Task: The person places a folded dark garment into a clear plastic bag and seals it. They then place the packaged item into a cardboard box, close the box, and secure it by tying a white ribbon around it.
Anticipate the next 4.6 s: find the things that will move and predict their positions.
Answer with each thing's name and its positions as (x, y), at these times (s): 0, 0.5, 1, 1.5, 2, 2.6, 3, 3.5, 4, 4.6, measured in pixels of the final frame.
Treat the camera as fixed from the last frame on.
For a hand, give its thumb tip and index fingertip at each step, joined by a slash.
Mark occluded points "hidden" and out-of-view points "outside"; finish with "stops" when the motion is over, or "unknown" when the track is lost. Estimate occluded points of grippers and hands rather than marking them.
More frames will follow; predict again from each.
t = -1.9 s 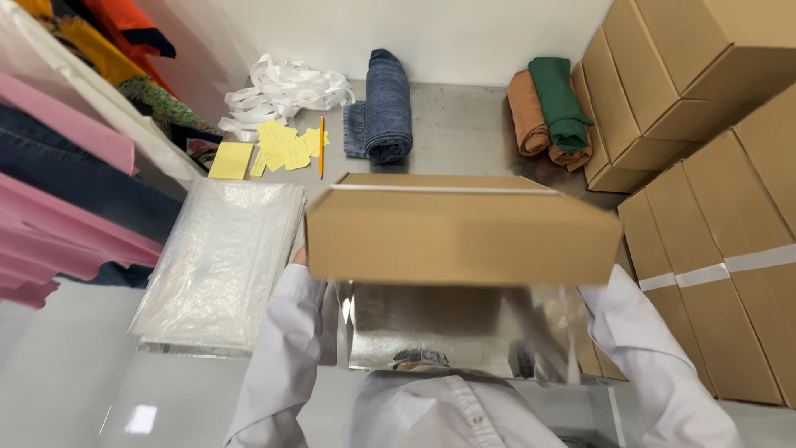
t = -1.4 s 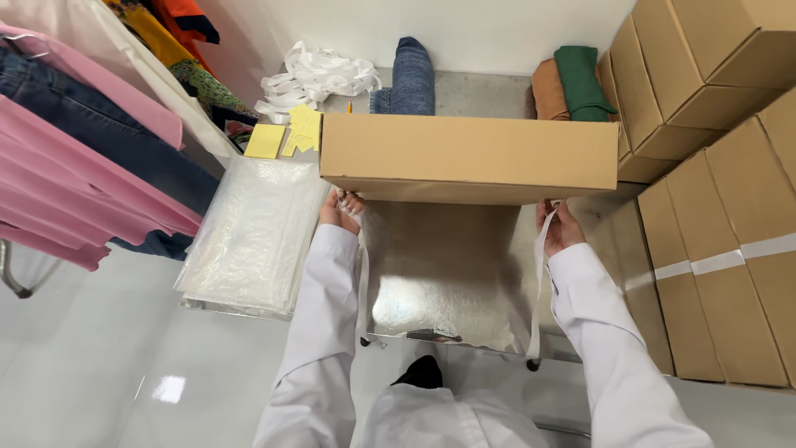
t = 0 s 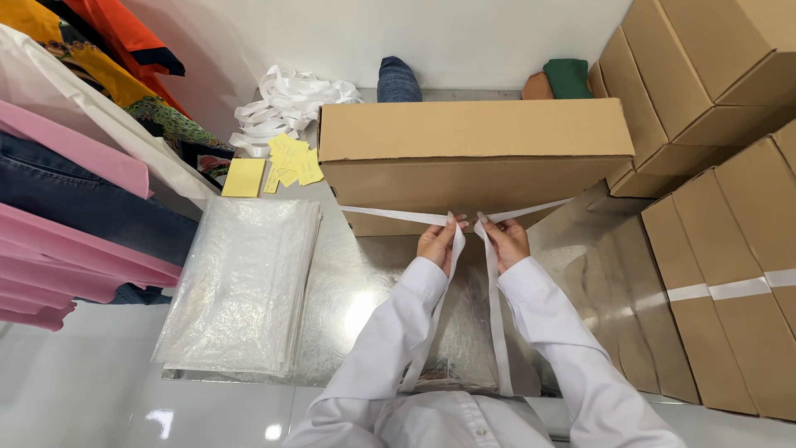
white ribbon: (463, 229) (469, 220) (481, 206) (474, 201) (473, 203) (473, 191) (473, 190) (468, 185) (461, 183) (465, 178)
left hand: (453, 215)/(456, 214) (457, 207)/(461, 207) (474, 191)/(478, 196) (479, 189)/(484, 198) (475, 197)/(477, 203) (479, 182)/(479, 185) (481, 179)/(475, 192) (475, 169)/(470, 180) (464, 166)/(452, 180) (464, 171)/(453, 180)
right hand: (479, 213)/(486, 211) (474, 205)/(479, 203) (483, 189)/(484, 186) (480, 187)/(481, 186) (482, 185)/(481, 185) (475, 198)/(483, 195) (480, 208)/(482, 211) (512, 237)/(512, 239) (577, 320)/(571, 334) (550, 278)/(549, 244)

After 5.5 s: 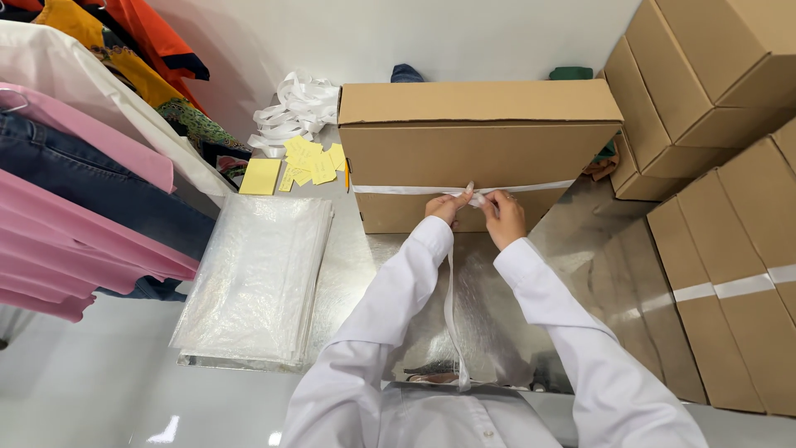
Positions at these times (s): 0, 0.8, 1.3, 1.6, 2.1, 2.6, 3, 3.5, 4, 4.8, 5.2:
white ribbon: (473, 197) (479, 199) (479, 198) (479, 196) (489, 192) (491, 189) (478, 177) (480, 191) (477, 184) (477, 192) (474, 195)
left hand: (475, 192)/(466, 205) (479, 191)/(469, 209) (438, 212)/(452, 213) (487, 220)/(483, 207) (486, 200)/(483, 199) (484, 196)/(486, 200) (470, 179)/(473, 178) (473, 182)/(482, 179) (477, 170)/(485, 171) (478, 183)/(492, 170) (483, 196)/(480, 168)
right hand: (481, 200)/(484, 202) (489, 194)/(484, 194) (495, 192)/(491, 193) (496, 188)/(492, 189) (503, 187)/(500, 186) (502, 180)/(497, 180) (497, 186)/(492, 191) (458, 196)/(457, 199) (455, 199)/(457, 201) (457, 199)/(460, 200) (463, 195)/(468, 196)

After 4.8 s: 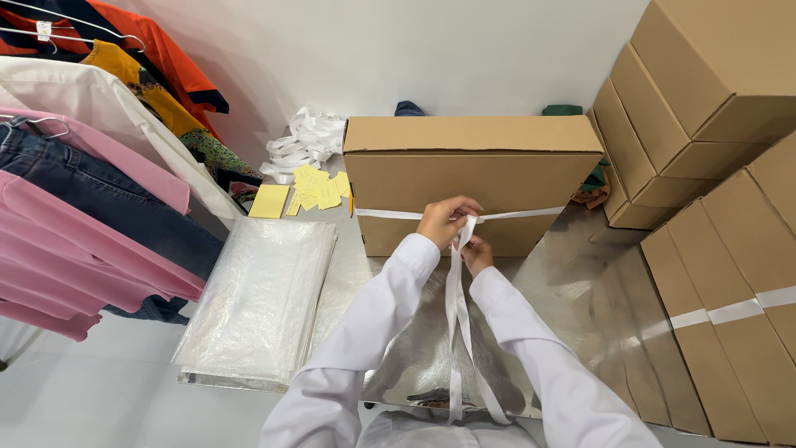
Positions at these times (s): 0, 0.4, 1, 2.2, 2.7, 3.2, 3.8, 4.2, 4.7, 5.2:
left hand: (465, 221)/(478, 209) (470, 233)/(466, 207) (463, 227)/(473, 225) (463, 238)/(460, 228) (471, 242)/(481, 226) (468, 235)/(479, 227) (470, 232)/(486, 224) (465, 230)/(485, 229) (474, 226)/(477, 223) (477, 192)/(478, 188)
right hand: (450, 234)/(454, 235) (456, 231)/(460, 231) (460, 236)/(463, 232) stops

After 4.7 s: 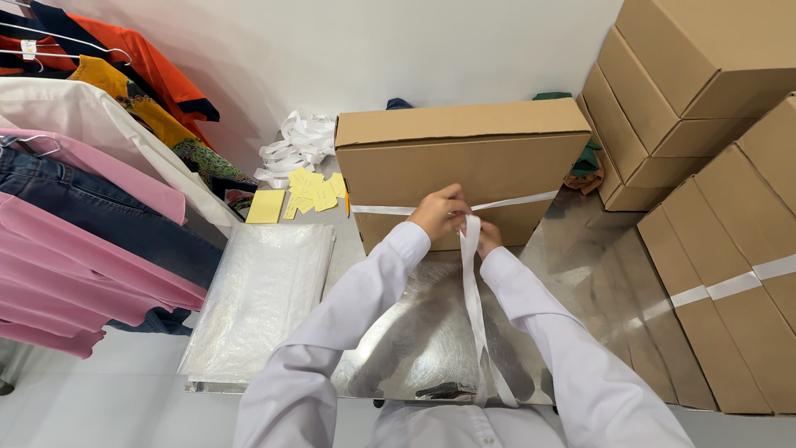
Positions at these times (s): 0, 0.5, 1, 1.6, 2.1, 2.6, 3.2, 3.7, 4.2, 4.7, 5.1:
brown cardboard box: (458, 171) (458, 171) (458, 171) (458, 171) (458, 171) (458, 171) (458, 171) (468, 173) (472, 114) (486, 151) (475, 192)
white ribbon: (470, 228) (470, 216) (469, 207) (473, 206) (471, 209) (466, 210) (460, 212) (474, 214) (461, 169) (453, 213) (430, 252)
left hand: (465, 217)/(468, 215) (465, 184)/(466, 179) (479, 104)/(483, 100) (462, 104)/(463, 106) (466, 113)/(458, 110) (472, 110)/(464, 116) (468, 113)/(471, 113) (488, 177)/(476, 119) (423, 119)/(407, 56) (387, 185)/(376, 126) (348, 248)/(345, 168)
right hand: (455, 223)/(460, 220) (459, 225)/(460, 222) (454, 233)/(454, 224) (465, 242)/(463, 225) (469, 249)/(472, 246) (469, 241)/(468, 233) (468, 236)/(466, 228) (472, 251)/(465, 243) (528, 222)/(512, 216) (532, 219)/(524, 211) (511, 184)/(509, 181)

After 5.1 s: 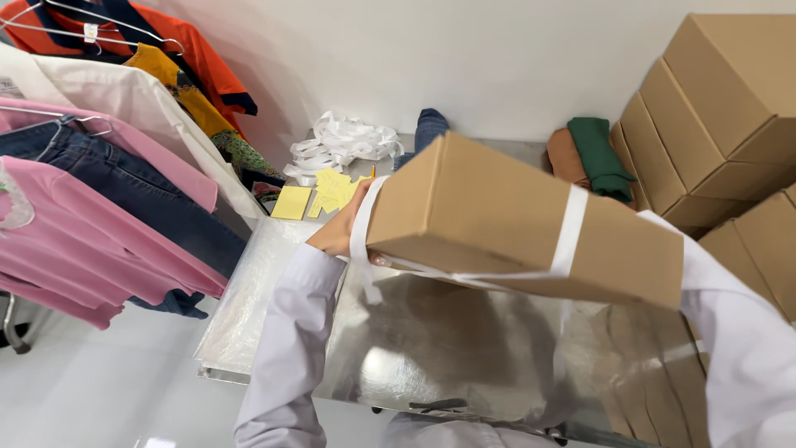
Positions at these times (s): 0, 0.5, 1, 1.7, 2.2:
brown cardboard box: (516, 221) (510, 295) (486, 289) (498, 283) (506, 288)
white ribbon: (460, 275) (400, 260) (492, 268) (515, 273) (513, 280)
left hand: (382, 266)/(386, 184) (409, 311)/(422, 220) (448, 322)/(492, 275) (484, 348)/(505, 342) (504, 359)/(519, 350)
right hand: (547, 213)/(545, 208) (522, 211)/(529, 220) (497, 178)/(505, 174) (519, 255)/(522, 251) (511, 267)/(510, 264)

